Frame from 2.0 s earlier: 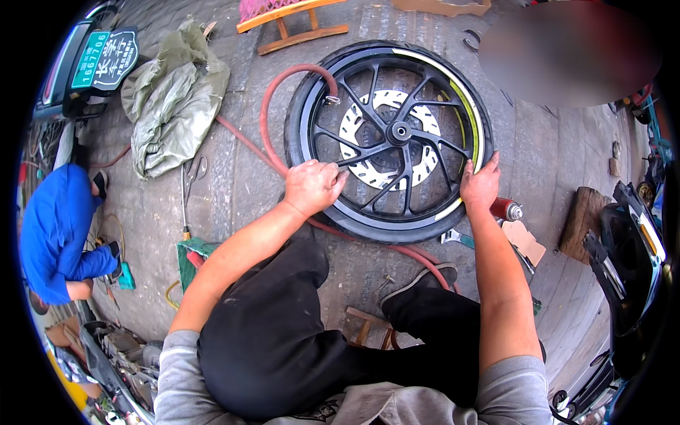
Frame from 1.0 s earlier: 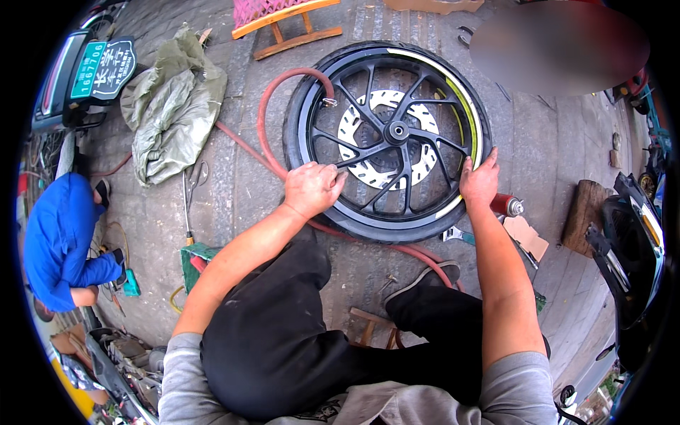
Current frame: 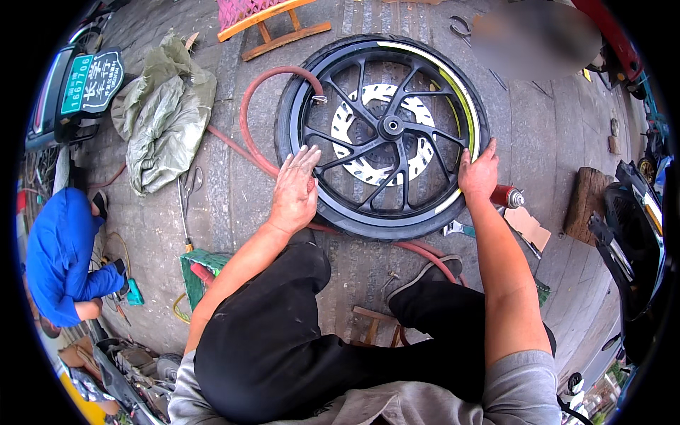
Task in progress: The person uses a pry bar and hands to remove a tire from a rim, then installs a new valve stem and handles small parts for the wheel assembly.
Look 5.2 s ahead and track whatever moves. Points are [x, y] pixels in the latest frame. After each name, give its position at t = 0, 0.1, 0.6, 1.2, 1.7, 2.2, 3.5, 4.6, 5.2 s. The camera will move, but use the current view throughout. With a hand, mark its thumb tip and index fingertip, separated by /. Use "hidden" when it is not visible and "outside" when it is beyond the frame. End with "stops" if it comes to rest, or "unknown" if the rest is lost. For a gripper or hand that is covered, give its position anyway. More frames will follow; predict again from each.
left hand: [311, 182]/[318, 152] [311, 182]/[317, 151] [315, 183]/[316, 153] [314, 184]/[314, 155] [319, 178]/[305, 174] [315, 177]/[303, 165] [352, 215]/[345, 195] [350, 214]/[345, 194] unknown

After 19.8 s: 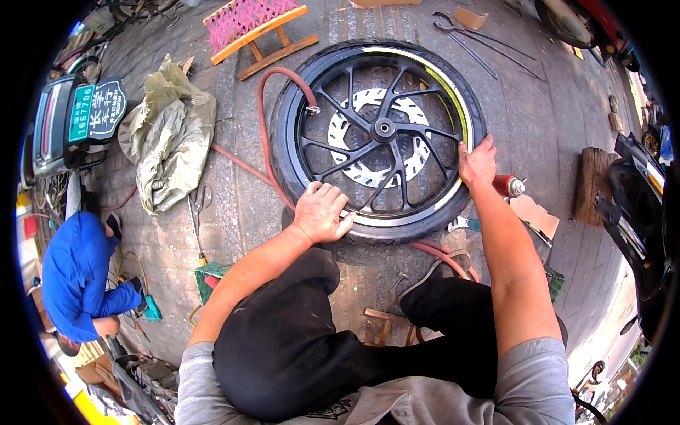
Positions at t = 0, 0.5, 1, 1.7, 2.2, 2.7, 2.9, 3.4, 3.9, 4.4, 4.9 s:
red air hose: [267, 165] [267, 165] [267, 165] [267, 165] [267, 165] [267, 165] [267, 165] [267, 165] [267, 165] [265, 83] [273, 120]
left hand: [351, 214]/[345, 201] [350, 215]/[345, 200] [351, 214]/[345, 200] [351, 215]/[345, 199] [351, 215]/[345, 200] [351, 215]/[345, 200] [351, 214]/[345, 200] [350, 212]/[343, 199] [305, 115]/[299, 97] [264, 82]/[248, 75] [279, 113]/[270, 120]

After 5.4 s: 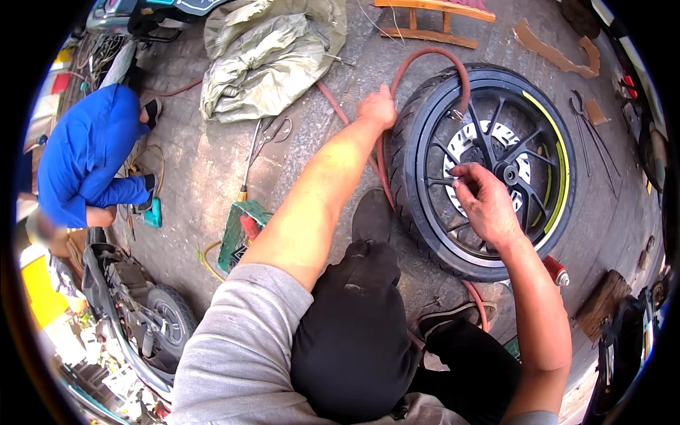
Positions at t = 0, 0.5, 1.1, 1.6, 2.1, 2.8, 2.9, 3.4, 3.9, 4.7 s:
red air hose: [387, 110] [372, 131] [457, 215] [419, 211] [396, 190] [335, 189] [325, 184] [317, 192] [350, 184] [367, 165]
slim metal rod tool: [542, 280] [542, 280] [542, 280] [542, 280] [542, 280] [542, 280] [542, 280] [542, 280] [551, 294] [487, 89]
left hand: [394, 109]/[379, 93] [393, 119]/[382, 107] [493, 212]/[504, 206] [430, 187]/[451, 168] [406, 169]/[409, 151] [369, 135]/[367, 162] [362, 133]/[358, 158] [360, 158]/[354, 181] [388, 151]/[377, 174] [400, 157]/[391, 174]
right hand: [457, 186]/[458, 175] [377, 225]/[389, 211] [518, 145]/[491, 151] [440, 162]/[429, 175] [426, 154]/[412, 165] [501, 317]/[501, 316] [483, 313]/[482, 311] [537, 286]/[543, 277] [530, 304]/[538, 295] [514, 57]/[504, 59]

